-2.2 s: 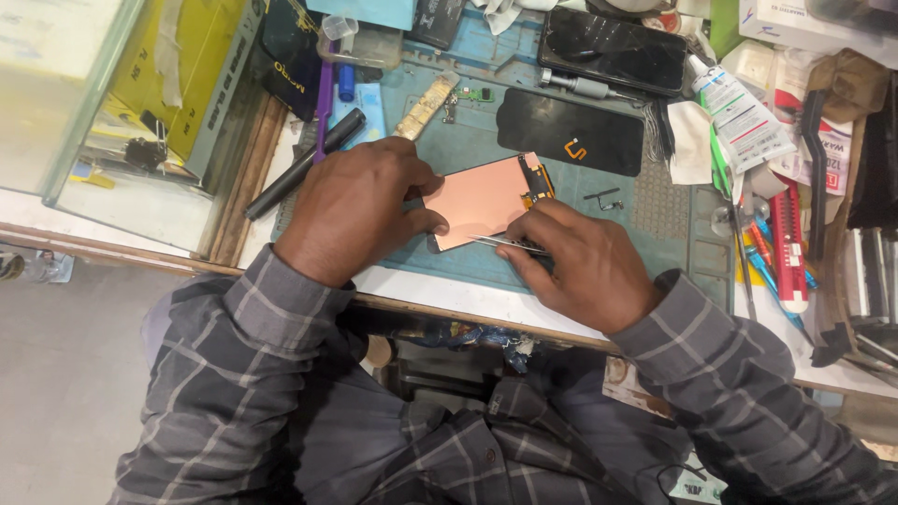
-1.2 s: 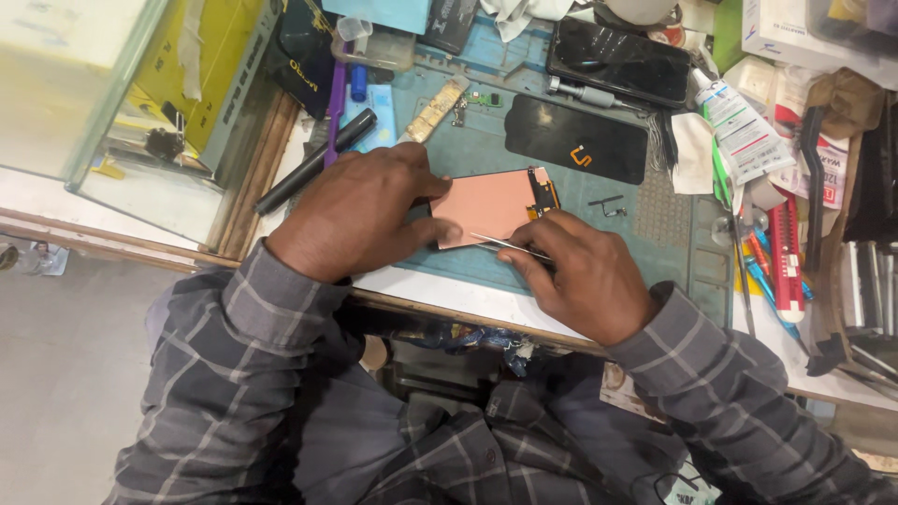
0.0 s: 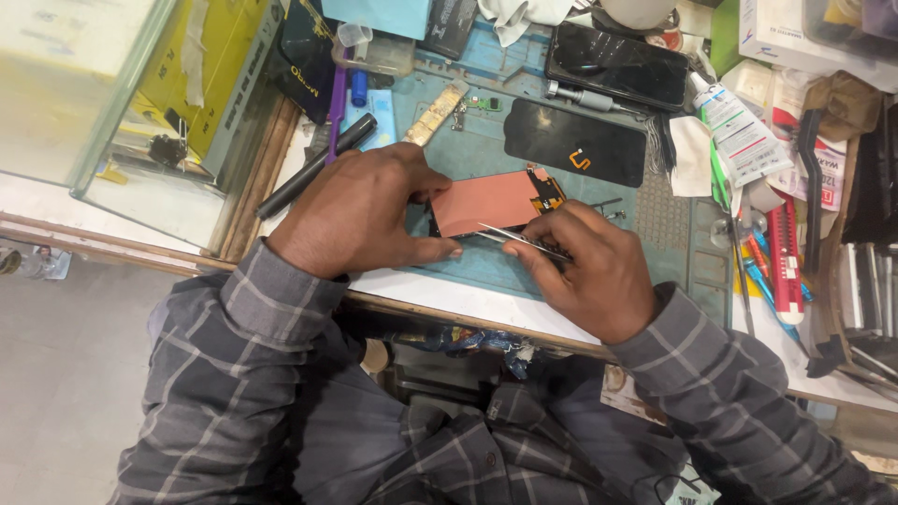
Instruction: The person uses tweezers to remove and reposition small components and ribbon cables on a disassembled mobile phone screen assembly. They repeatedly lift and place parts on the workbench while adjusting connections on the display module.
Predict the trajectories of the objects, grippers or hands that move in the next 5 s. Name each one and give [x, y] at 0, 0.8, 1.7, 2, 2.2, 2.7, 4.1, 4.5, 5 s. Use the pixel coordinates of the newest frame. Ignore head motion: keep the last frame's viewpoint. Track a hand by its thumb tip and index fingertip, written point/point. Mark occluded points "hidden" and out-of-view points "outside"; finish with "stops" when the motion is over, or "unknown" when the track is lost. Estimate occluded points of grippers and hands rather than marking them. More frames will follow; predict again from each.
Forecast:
copper-backed phone display assembly: [491, 203] [495, 196] [494, 208] [495, 208] [494, 207] [497, 201] [511, 200] stops
metal tweezers: [536, 245] [538, 238] [563, 232] [529, 251] [520, 245] [532, 229] [575, 176] [581, 174] [584, 171]
left hand: [446, 258]/[436, 188] [458, 226]/[440, 192] [463, 207]/[438, 214] [453, 213]/[441, 198] [440, 226]/[444, 194] [456, 243]/[444, 199] [466, 243]/[455, 193] [466, 243]/[454, 200] [466, 242]/[453, 201]
right hand: [510, 251]/[534, 239] [514, 242]/[537, 229] [542, 238]/[541, 215] [495, 265]/[498, 235] [503, 252]/[494, 227] [506, 226]/[515, 219] [549, 179]/[549, 182] [553, 176]/[553, 178] [556, 176]/[558, 179]

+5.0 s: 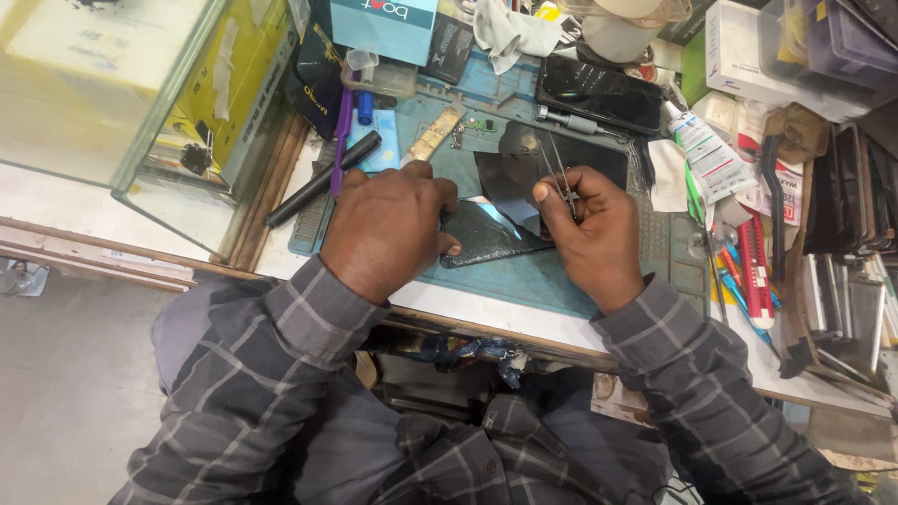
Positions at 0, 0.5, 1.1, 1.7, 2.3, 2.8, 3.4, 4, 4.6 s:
metal tweezers: [564, 188] [563, 193] [561, 203] [565, 201] [566, 203] [563, 210] [556, 216] [578, 190] [584, 220]
left hand: [456, 252]/[444, 214] [453, 249]/[439, 200] [451, 244]/[442, 211] [485, 221]/[463, 139] [484, 276]/[481, 132] [472, 272]/[473, 132] [459, 278]/[471, 179] [471, 273]/[468, 227] [477, 262]/[472, 220]
right hand: [539, 192]/[540, 195] [540, 198]/[536, 199] [536, 204]/[534, 208] [540, 205]/[539, 208] [541, 208]/[541, 215] [535, 216]/[532, 218] [534, 221]/[531, 215] [566, 196]/[570, 179] [567, 226]/[567, 211]

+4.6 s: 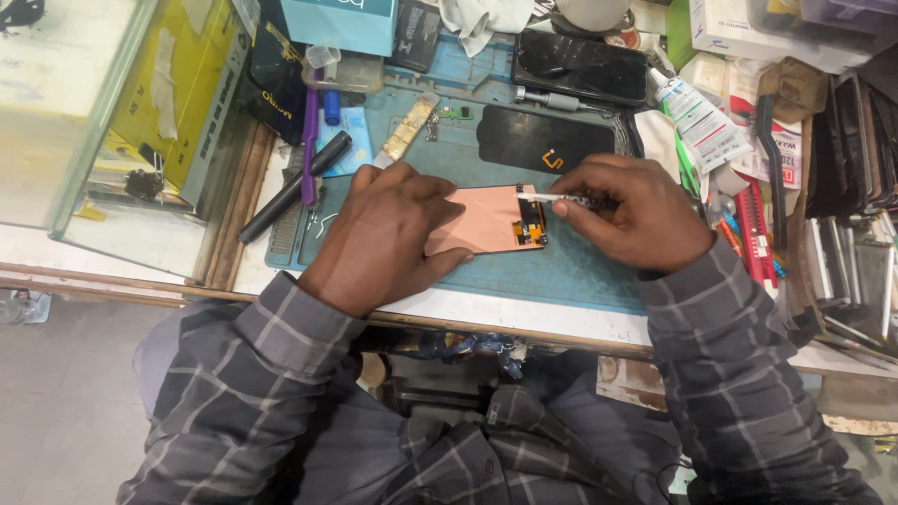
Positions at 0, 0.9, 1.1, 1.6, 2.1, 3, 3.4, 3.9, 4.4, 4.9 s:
metal tweezers: [575, 201] [596, 138] [610, 157] [618, 145] [568, 184] [590, 199] [589, 210] [619, 179] [616, 178] [638, 160]
left hand: [464, 256]/[455, 212] [462, 261]/[464, 206] [464, 263]/[466, 202] [465, 266]/[464, 208] [462, 267]/[463, 206] [495, 271]/[493, 236] [494, 249]/[487, 240] [424, 182]/[415, 184] outside outside
right hand: [558, 210]/[557, 192] [611, 153]/[591, 133] [618, 153]/[605, 123] [586, 168]/[576, 168] [544, 217]/[548, 203] [563, 223]/[560, 205] [559, 233]/[558, 217] [584, 194]/[589, 173] [583, 193]/[584, 174] [593, 179]/[589, 164]

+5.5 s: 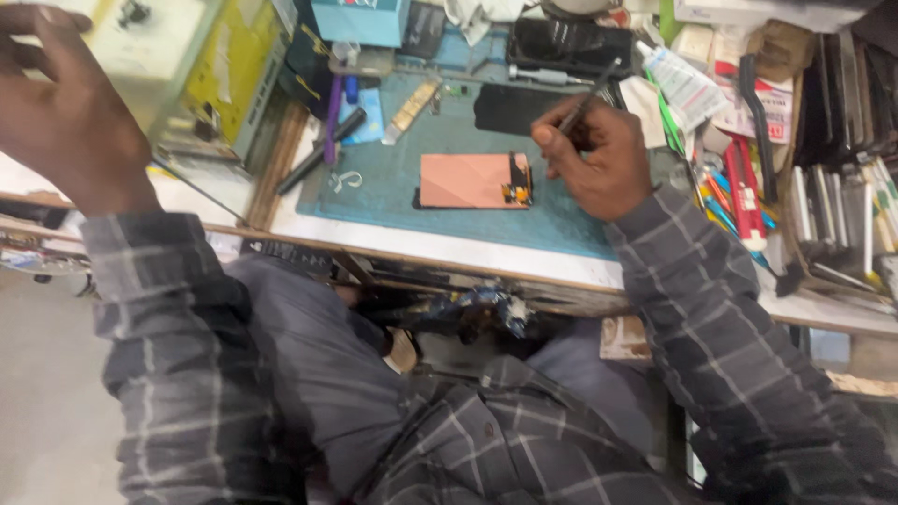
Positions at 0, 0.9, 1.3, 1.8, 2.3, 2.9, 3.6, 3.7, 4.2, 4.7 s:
copper-backed phone display assembly: [474, 181] [474, 181] [474, 181] [472, 187] [473, 180] [471, 166] [469, 158] stops
metal tweezers: [578, 112] [557, 124] [588, 105] [594, 87] [589, 154] [601, 100] [656, 49] [663, 25] [637, 93] [625, 105]
left hand: [62, 45]/[78, 43] [52, 48]/[84, 54] [422, 124]/[416, 69] [465, 205]/[463, 136] [469, 201]/[466, 139] [467, 187]/[466, 132] [593, 284]/[580, 174] [597, 287]/[580, 173] [604, 263]/[567, 172] [600, 267]/[566, 174]
right hand: [541, 131]/[543, 133] [533, 141]/[540, 136] [549, 116]/[566, 117] [574, 94]/[577, 115] [569, 173]/[571, 152] [582, 113]/[586, 89] [637, 71]/[615, 82] [639, 71]/[618, 83] [595, 142]/[597, 133] [591, 146]/[593, 139]

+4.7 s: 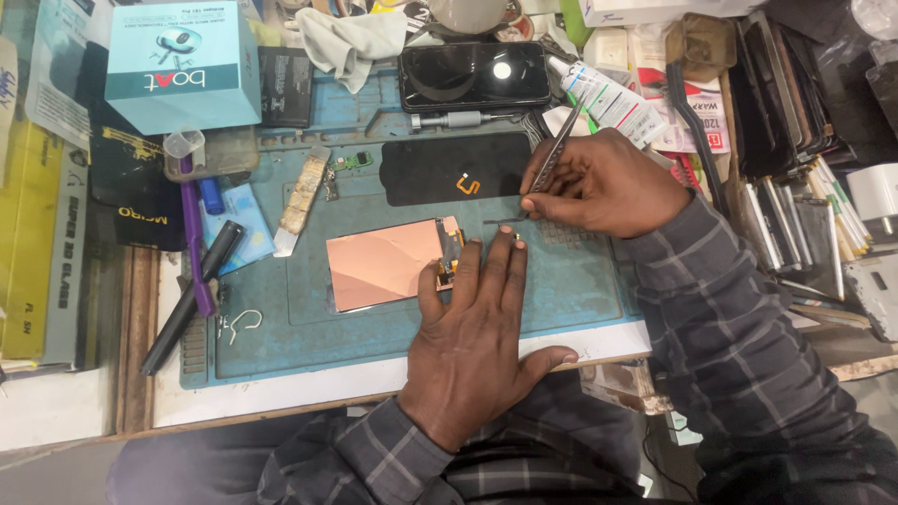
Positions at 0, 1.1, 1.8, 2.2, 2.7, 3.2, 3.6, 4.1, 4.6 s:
metal tweezers: [556, 151] [544, 155] [536, 160] [532, 165] [554, 145] [562, 142] [522, 167] [507, 171] [542, 144]
left hand: [574, 355]/[510, 248] [570, 353]/[508, 246] [568, 348]/[506, 244] [567, 346]/[506, 241] [565, 352]/[514, 248] [561, 377]/[546, 292] [473, 298]/[448, 236] [458, 287]/[420, 212] [458, 290]/[416, 213]
right hand: [528, 204]/[528, 193] [515, 207]/[515, 196] [504, 209]/[500, 201] [499, 209]/[501, 202] [511, 167]/[516, 175] [520, 162]/[524, 179] [513, 177]/[537, 188] [502, 182]/[521, 187] [523, 152]/[534, 156]

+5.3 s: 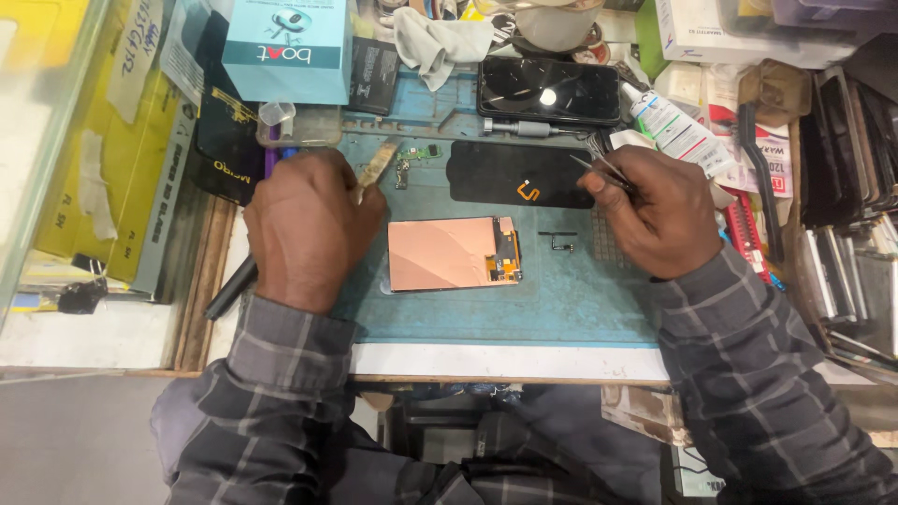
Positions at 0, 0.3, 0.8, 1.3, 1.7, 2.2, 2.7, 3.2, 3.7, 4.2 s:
metal tweezers: [612, 175] [607, 173] [606, 176] [601, 177] [598, 179] [596, 181] [591, 184] [590, 181] stops
tape-wrapped metal blade: [373, 168] [364, 151] [350, 147] [347, 130] hidden hidden hidden hidden hidden hidden
small green circuit board: [417, 156] [417, 156] [417, 156] [417, 156] [417, 156] [404, 162] [401, 161] [406, 154] [398, 145] [395, 138]
left hand: [373, 190]/[346, 186] [358, 180]/[339, 185] [351, 164]/[331, 176] [360, 168]/[355, 156] [394, 176]/[389, 141] [401, 183]/[390, 163] [384, 156]/[381, 148] [395, 183]/[398, 177] [389, 181]/[392, 149] [384, 173]/[402, 151]
right hand: [593, 176]/[596, 177] [593, 177]/[594, 178] [585, 185]/[590, 186] [582, 185]/[594, 193] [584, 185]/[584, 191] [583, 190]/[586, 191] [581, 192]/[584, 193] [586, 189]/[584, 192] [579, 192]/[582, 194] [575, 194]/[581, 194]

